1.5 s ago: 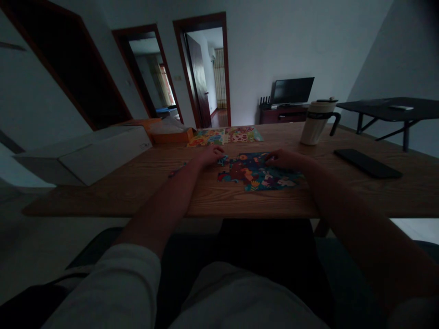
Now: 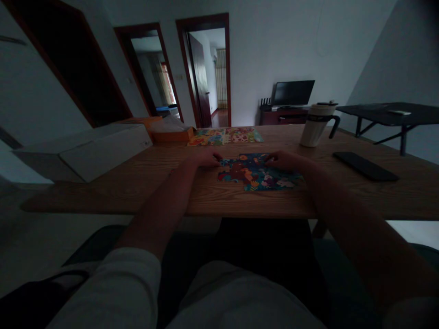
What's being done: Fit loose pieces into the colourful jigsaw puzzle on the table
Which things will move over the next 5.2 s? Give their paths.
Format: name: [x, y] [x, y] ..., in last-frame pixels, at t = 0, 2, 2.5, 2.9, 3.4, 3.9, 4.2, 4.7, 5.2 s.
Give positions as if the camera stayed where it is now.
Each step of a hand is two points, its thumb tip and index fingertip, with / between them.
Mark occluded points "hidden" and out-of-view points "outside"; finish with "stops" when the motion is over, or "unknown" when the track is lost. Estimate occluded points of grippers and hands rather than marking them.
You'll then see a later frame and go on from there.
teal patterned puzzle piece: hidden [186, 165] [185, 164] [185, 163] [201, 157] [243, 150] [281, 158] [302, 176] [300, 180]
left hand: [218, 166]/[222, 161] [185, 159]/[186, 155] unknown
right hand: [264, 165]/[262, 163] [265, 165]/[262, 163] [265, 165]/[262, 165] [264, 166]/[262, 164] [266, 161]/[264, 160] [272, 144]/[269, 143] [285, 159]/[284, 157] [307, 176]/[303, 175] [301, 183]/[297, 177]

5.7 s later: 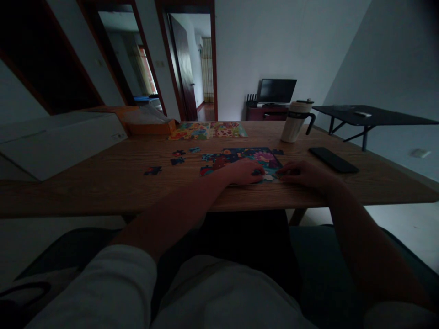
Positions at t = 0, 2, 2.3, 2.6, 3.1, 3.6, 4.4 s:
dark navy puzzle piece: [277, 152] [277, 152] [277, 151] [261, 143] [223, 157] [210, 175] [202, 150]
left hand: [263, 178]/[264, 176] [183, 159]/[179, 159] [182, 159]/[180, 158] [193, 154]/[193, 152] [219, 161]/[217, 160] [209, 175]/[213, 167] [205, 145]/[207, 138]
right hand: [281, 179]/[277, 177] [277, 154]/[279, 154] [278, 156]/[282, 156] [263, 144]/[265, 140] [227, 162]/[225, 161] [244, 155]/[242, 150] [246, 155]/[244, 149]

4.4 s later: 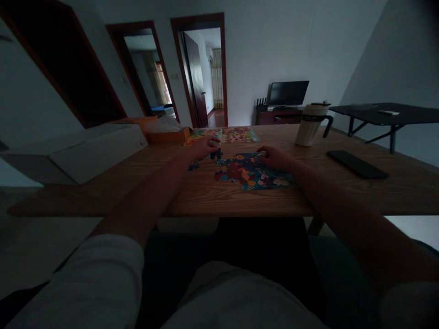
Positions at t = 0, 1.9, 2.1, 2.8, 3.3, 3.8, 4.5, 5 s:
dark navy puzzle piece: [216, 154] [221, 159] [221, 157] [222, 153] [219, 167] [220, 175] [221, 187] [221, 187]
left hand: [218, 149]/[220, 143] [217, 158]/[224, 157] [217, 158]/[223, 152] [222, 155]/[222, 153] [218, 170]/[227, 159] [218, 177]/[224, 170] [220, 186]/[216, 183] [217, 193]/[211, 182]
right hand: [258, 159]/[256, 153] [258, 163]/[256, 163] stops

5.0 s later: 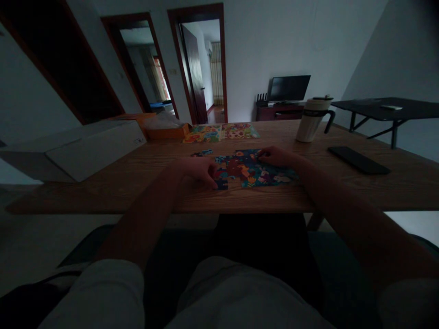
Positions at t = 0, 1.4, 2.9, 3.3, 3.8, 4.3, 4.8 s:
dark navy puzzle piece: [221, 184] [215, 163] [240, 150] [231, 157] stops
blue floral puzzle piece: hidden hidden hidden [222, 159] [222, 159] [211, 138] hidden
left hand: [217, 190]/[211, 179] [213, 159]/[217, 156] [227, 157]/[227, 145] [222, 164]/[224, 152] [221, 165]/[223, 153] [207, 140]/[206, 129] [184, 155]/[182, 148]
right hand: [258, 159]/[256, 160] [258, 159]/[256, 160] [241, 145]/[240, 149] [233, 154]/[233, 158] stops

